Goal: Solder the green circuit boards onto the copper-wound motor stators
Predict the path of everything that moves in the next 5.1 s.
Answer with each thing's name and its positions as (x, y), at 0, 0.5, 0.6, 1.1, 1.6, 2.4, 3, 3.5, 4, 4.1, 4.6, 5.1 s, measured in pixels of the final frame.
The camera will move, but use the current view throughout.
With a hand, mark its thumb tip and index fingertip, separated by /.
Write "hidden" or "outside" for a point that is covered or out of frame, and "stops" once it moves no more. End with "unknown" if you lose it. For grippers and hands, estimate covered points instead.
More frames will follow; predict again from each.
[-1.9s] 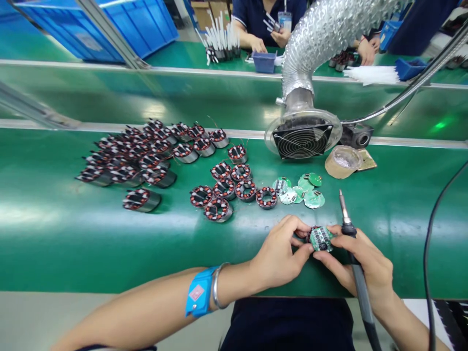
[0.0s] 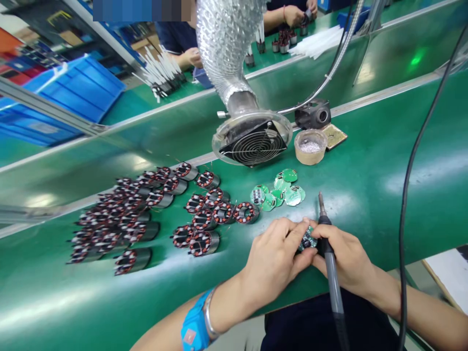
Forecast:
soldering iron: (331, 265) (338, 258) (338, 259) (338, 257) (346, 255) (337, 261) (334, 230) (326, 227) stops
stator topped with green circuit board: (308, 239) (303, 237) (303, 237) (304, 241) (309, 242) (304, 247) (300, 259) stops
copper-wound motor stator: (246, 213) (246, 213) (246, 213) (246, 213) (246, 213) (246, 213) (292, 228) (297, 223) (301, 221) (298, 217) (300, 218) (304, 219)
left hand: (313, 248)/(310, 222) (296, 237)/(295, 230) (295, 235)/(295, 233) (298, 230)/(295, 245) (295, 246)/(297, 250) (274, 234)/(271, 228) (276, 232)/(295, 220) (278, 229)/(274, 217) (298, 225)/(300, 231) (291, 237)/(295, 243) (294, 208)/(281, 199) (263, 209)/(266, 198)
right hand: (313, 246)/(311, 236) (304, 250)/(315, 236) (304, 251)/(315, 235) (312, 248)/(314, 244) (309, 257)/(319, 237) (305, 266)/(315, 246) (313, 230)/(307, 218) (305, 231)/(301, 216) (304, 232)/(299, 213) (302, 228)/(300, 210) (300, 231)/(299, 209) (303, 233)/(304, 212)

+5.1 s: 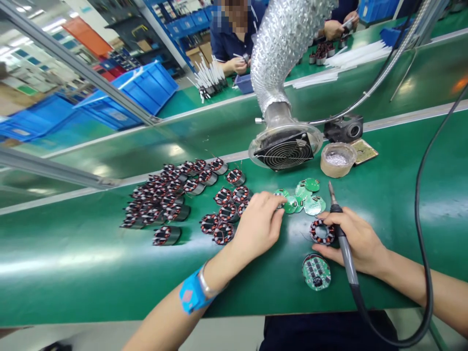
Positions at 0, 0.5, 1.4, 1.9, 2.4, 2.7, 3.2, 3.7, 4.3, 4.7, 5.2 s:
soldering iron: (344, 246) (358, 244) (357, 249) (356, 247) (381, 274) (361, 298) (353, 301) (362, 298) (359, 257) (360, 246) (364, 248)
round green circuit board: (295, 203) (296, 204) (326, 233) (322, 231) (325, 231) (326, 231) (326, 231) (326, 231) (321, 230) (326, 226) (321, 223)
left hand: (284, 214)/(287, 204) (296, 210)/(301, 200) (319, 236)/(318, 235) (321, 235)/(315, 236) (313, 236)/(314, 239) (311, 234)/(312, 239) (311, 235)/(312, 240) (310, 234)/(312, 240) (308, 243)/(312, 238) (327, 241)/(321, 243) (318, 238)/(315, 241)
right hand: (319, 246)/(323, 225) (325, 241)/(326, 224) (338, 242)/(326, 229) (334, 233)/(323, 227) (361, 263)/(338, 235) (355, 289)/(334, 268) (350, 291)/(327, 270) (360, 291)/(337, 274) (333, 241)/(325, 235) (336, 234)/(325, 225) (330, 234)/(325, 235)

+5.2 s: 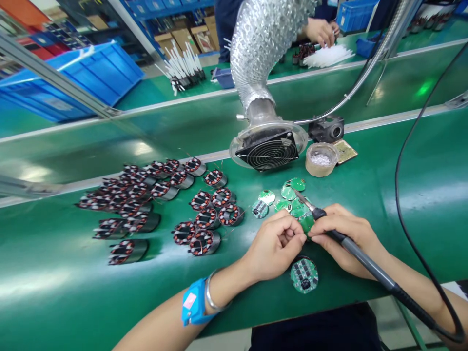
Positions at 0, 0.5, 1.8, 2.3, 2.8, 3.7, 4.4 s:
soldering iron: (349, 245) (379, 271) (342, 241) (342, 236) (342, 229) (365, 238) (366, 239)
left hand: (304, 238)/(302, 242) (302, 237)/(303, 243) (301, 235)/(301, 241) (310, 252)/(314, 248) (315, 233)/(305, 235) (298, 227)/(297, 230) (297, 226)/(295, 231)
right hand: (316, 234)/(312, 236) (365, 266)/(346, 246) (319, 234)/(309, 229) (318, 234)/(308, 223) (313, 221)/(305, 215) (349, 239)/(332, 232) (352, 241)/(335, 237)

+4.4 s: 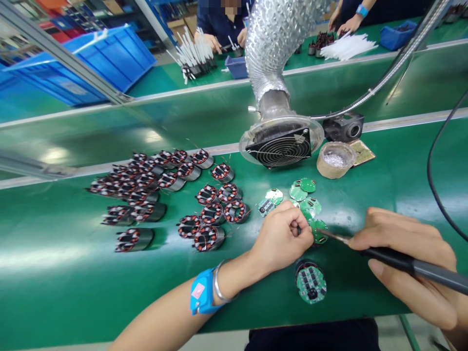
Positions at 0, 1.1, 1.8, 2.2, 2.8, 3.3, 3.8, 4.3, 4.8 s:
soldering iron: (391, 258) (353, 261) (364, 245) (358, 241) (361, 254) (360, 256) (361, 246) (341, 253) (340, 254)
copper-wound motor stator: (317, 235) (309, 239) (316, 238) (314, 234) (316, 235) (316, 235) (318, 242) (316, 244) (316, 245)
round green circuit board: (318, 231) (316, 237) (319, 234) (316, 230) (319, 233) (318, 233) (319, 239) (316, 242) (315, 243)
left hand: (306, 230)/(304, 235) (309, 244)/(312, 234) (315, 250)/(312, 226) (311, 245)/(312, 227) (309, 243)/(311, 230) (313, 249)/(311, 229) (325, 262)/(326, 235) (318, 254)/(325, 230) (314, 254)/(327, 232)
right hand: (373, 257)/(354, 252) (328, 240)/(310, 235) (326, 247)/(318, 229) (320, 242)/(321, 228) (326, 246)/(323, 235) (322, 246)/(320, 231) (321, 266)/(328, 229) (314, 255)/(322, 229) (316, 256)/(324, 234)

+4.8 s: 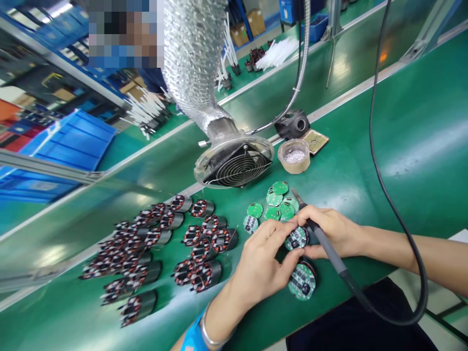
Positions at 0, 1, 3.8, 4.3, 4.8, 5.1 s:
soldering iron: (322, 239) (320, 249) hidden hidden (336, 230) (330, 219)
copper-wound motor stator: (297, 240) (298, 238) hidden hidden (302, 230) (299, 228)
round green circuit board: (296, 238) (298, 236) hidden hidden (300, 227) (298, 224)
left hand: (299, 249)/(300, 225) (310, 244)/(300, 221) unknown
right hand: (303, 249)/(302, 227) (309, 242)/(292, 226) unknown

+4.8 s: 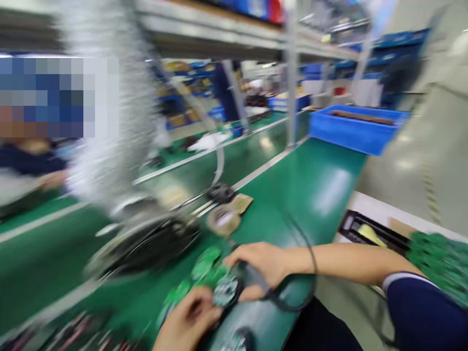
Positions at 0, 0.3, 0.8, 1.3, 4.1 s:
soldering iron: (256, 276) (250, 267) (252, 273) (253, 264) (249, 265)
copper-wound motor stator: (227, 292) (223, 292) (224, 288) (206, 290) hidden
copper-wound motor stator: (102, 350) (102, 350) (102, 350) (102, 350) outside
left hand: (225, 293)/(217, 294) (216, 301)/(210, 295) (220, 303)/(214, 286) (189, 289)/(212, 281) outside
right hand: (237, 313)/(225, 275) (241, 290)/(226, 273) (232, 297)/(223, 275) (232, 275)/(223, 259) (238, 280)/(230, 272)

